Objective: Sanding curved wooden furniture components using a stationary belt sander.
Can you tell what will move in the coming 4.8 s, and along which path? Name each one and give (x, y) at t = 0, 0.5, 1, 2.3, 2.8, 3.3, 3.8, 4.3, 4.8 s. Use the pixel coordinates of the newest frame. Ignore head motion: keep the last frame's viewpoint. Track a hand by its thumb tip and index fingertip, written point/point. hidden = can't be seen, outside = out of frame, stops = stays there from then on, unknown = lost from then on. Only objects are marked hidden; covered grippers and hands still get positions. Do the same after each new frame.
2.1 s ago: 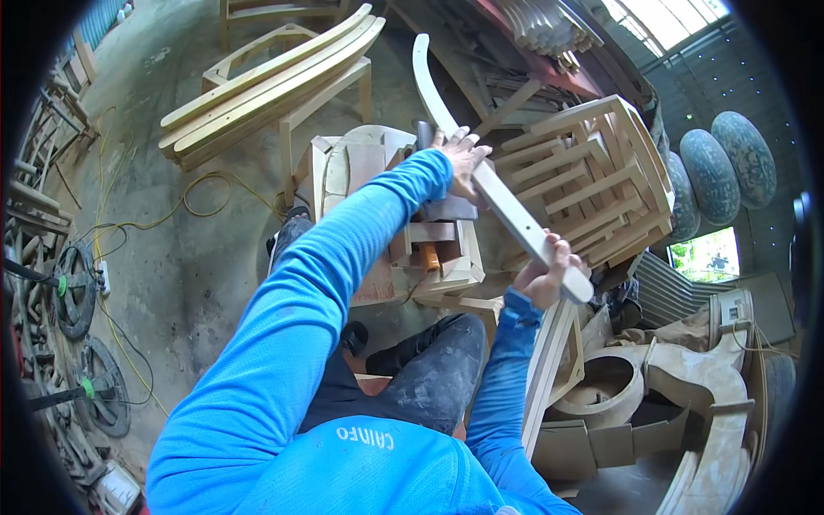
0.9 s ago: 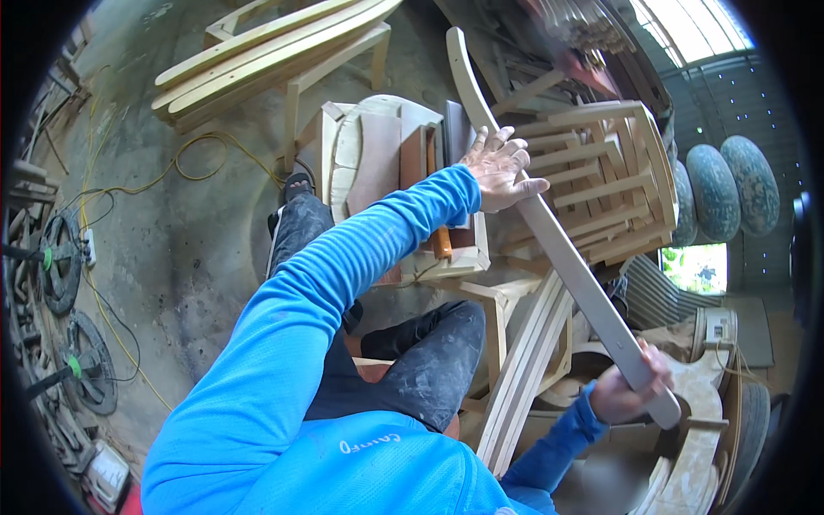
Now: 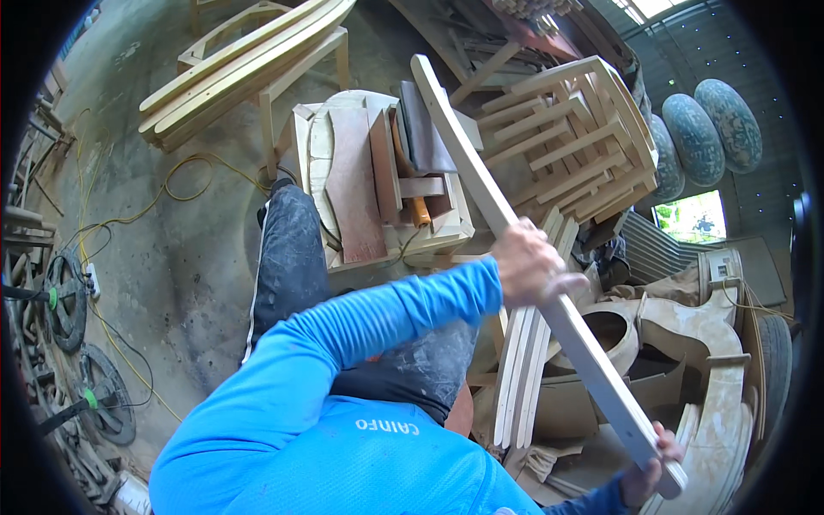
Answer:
curved wooden slat: (525, 257) (533, 204) (437, 100) (585, 254) (545, 267) (557, 259) (508, 187) (444, 116) (500, 236)
left hand: (580, 284)/(541, 277) (549, 179)/(529, 185) (469, 91)/(455, 94) (568, 261)/(569, 239) (540, 249)/(545, 248) (541, 260)/(561, 239) (521, 174)/(499, 142) (455, 95)/(454, 82) (518, 233)/(509, 216)
right hand: (654, 465)/(666, 452) (656, 404)/(679, 388) (455, 160)/(459, 146) unknown

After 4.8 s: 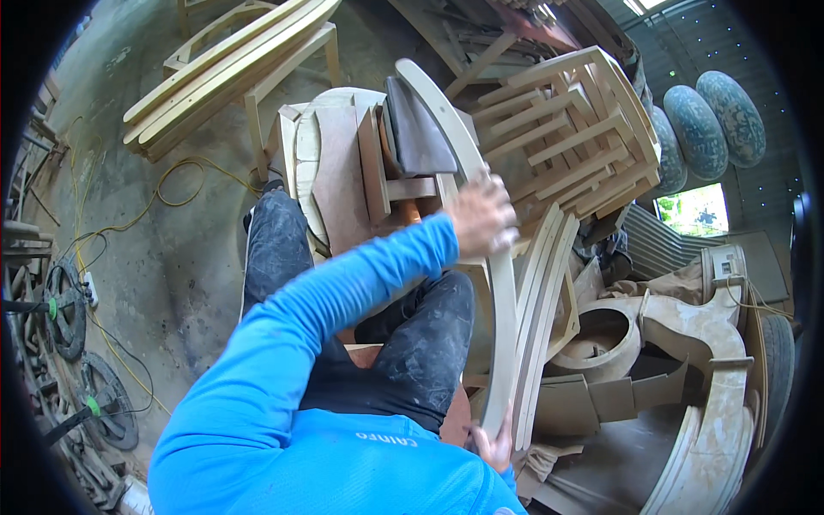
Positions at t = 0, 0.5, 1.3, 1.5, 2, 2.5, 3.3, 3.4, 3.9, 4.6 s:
curved wooden slat: (496, 238) (492, 210) (466, 189) (494, 240) (464, 139) (448, 143) (499, 194) (495, 183) (456, 108) (569, 289)
left hand: (513, 236)/(504, 218) (499, 190)/(492, 151) (473, 239)/(480, 202) (515, 283)/(523, 240) (445, 266)/(443, 218) (446, 248)/(457, 203) (490, 212)/(496, 163) (487, 203)/(489, 149) (450, 262)/(456, 206) (563, 304)/(572, 279)
right hand: (474, 430)/(505, 400) (493, 364)/(525, 329) (478, 320)/(503, 286) (491, 428)/(523, 404) (500, 231)/(508, 183) (510, 235)/(500, 191) (617, 352)/(605, 310) (615, 330)/(599, 284) (482, 134)/(456, 97) unknown

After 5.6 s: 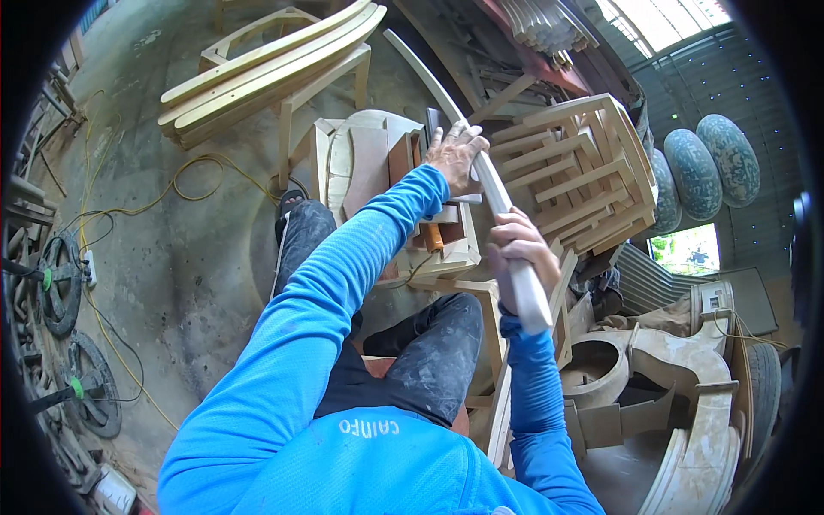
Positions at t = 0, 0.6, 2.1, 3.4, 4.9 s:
curved wooden slat: (483, 167) (606, 286) (482, 150) (489, 171) (535, 248)
left hand: (482, 187)/(489, 147) (636, 338)/(651, 312) (486, 249)/(483, 209) (480, 249)/(479, 212) (546, 216)/(526, 217)
right hand: (498, 250)/(513, 254) (681, 459)/(714, 404) (490, 215)/(492, 218) (505, 256)/(516, 242) (565, 420)/(573, 412)

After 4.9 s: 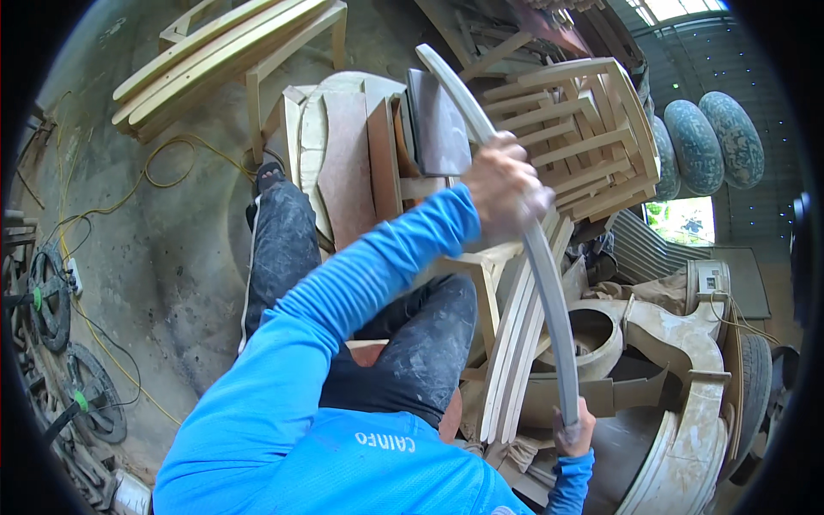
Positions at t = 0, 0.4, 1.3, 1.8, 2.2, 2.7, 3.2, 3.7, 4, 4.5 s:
curved wooden slat: (530, 229) (473, 115) (520, 279) (517, 229) (503, 150) (525, 256) (502, 286) (509, 308) (488, 259) (478, 226)
left hand: (546, 198)/(522, 197) (505, 203)/(505, 152) (536, 311)/(543, 303) (521, 251)/(530, 240) (474, 158)/(487, 111) (537, 315)/(535, 256) (507, 249)/(506, 219) (528, 303)/(523, 269) (493, 197)/(484, 164) (477, 144)/(469, 105)
right hand: (558, 408)/(566, 400) (513, 206)/(519, 194) (627, 445)/(626, 419) (644, 391)/(636, 400) (635, 286)/(625, 295) (654, 440)/(649, 441) (575, 499)/(586, 501) (605, 514)/outside (550, 466)/(570, 466) (518, 424)/(543, 427)

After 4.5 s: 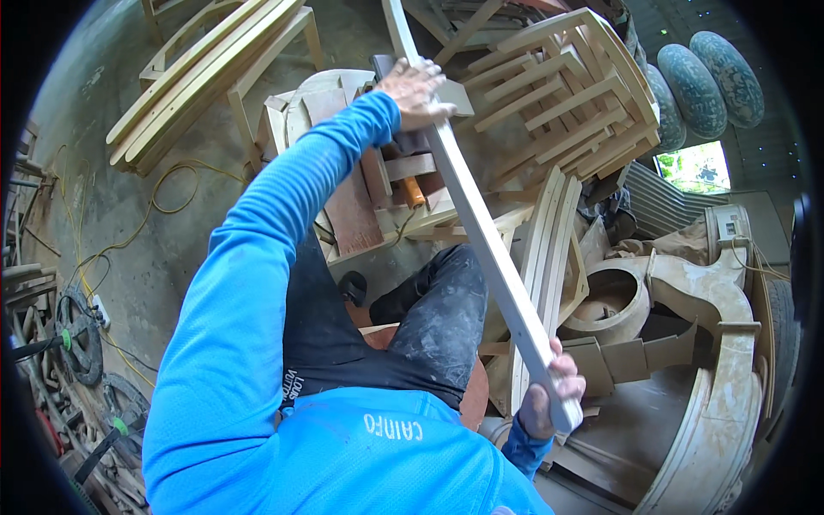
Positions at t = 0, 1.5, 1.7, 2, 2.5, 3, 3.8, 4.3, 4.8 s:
curved wooden slat: (463, 191) (465, 117) (476, 163) (536, 258) (529, 204) (441, 122) (555, 248) (432, 108) (513, 215)
left hand: (455, 112)/(442, 77) (458, 76)/(442, 57) (467, 112)/(453, 106) (558, 253)/(545, 248) (520, 140)/(506, 150) (458, 105)/(447, 97) (557, 273)/(562, 233) (431, 124)/(451, 105) (515, 293)/(537, 279)
right hand: (533, 392)/(560, 393) (589, 242)/(592, 238) (594, 321)/(608, 319) (670, 474)/(677, 472) (626, 482)/(644, 476) (481, 252)/(497, 253) outside (452, 237)/(443, 221) (519, 344)/(529, 297)

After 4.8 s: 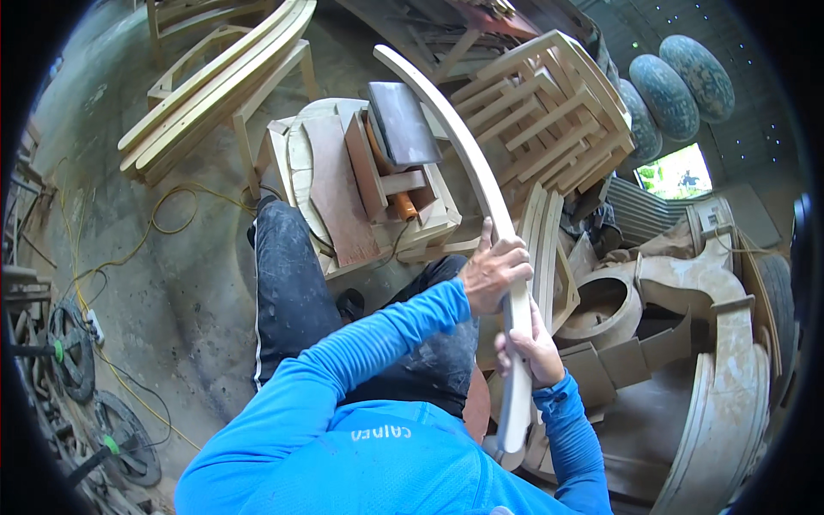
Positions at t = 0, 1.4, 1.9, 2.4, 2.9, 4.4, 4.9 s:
curved wooden slat: (500, 219) (459, 178) (512, 258) (516, 249) (580, 133) (480, 256) (484, 249)
left hand: (507, 294)/(527, 276) (451, 219)/(442, 203) (476, 189)/(492, 202) (519, 216)/(508, 215) (518, 86)/(529, 101) (470, 201)/(484, 204) (462, 205)/(462, 183)
right hand: (516, 335)/(522, 295) (490, 295)/(508, 253) (595, 414)/(610, 388) (560, 431)/(569, 420) (737, 362)/(742, 327) (630, 409)/(623, 387) (624, 422)/(628, 420)

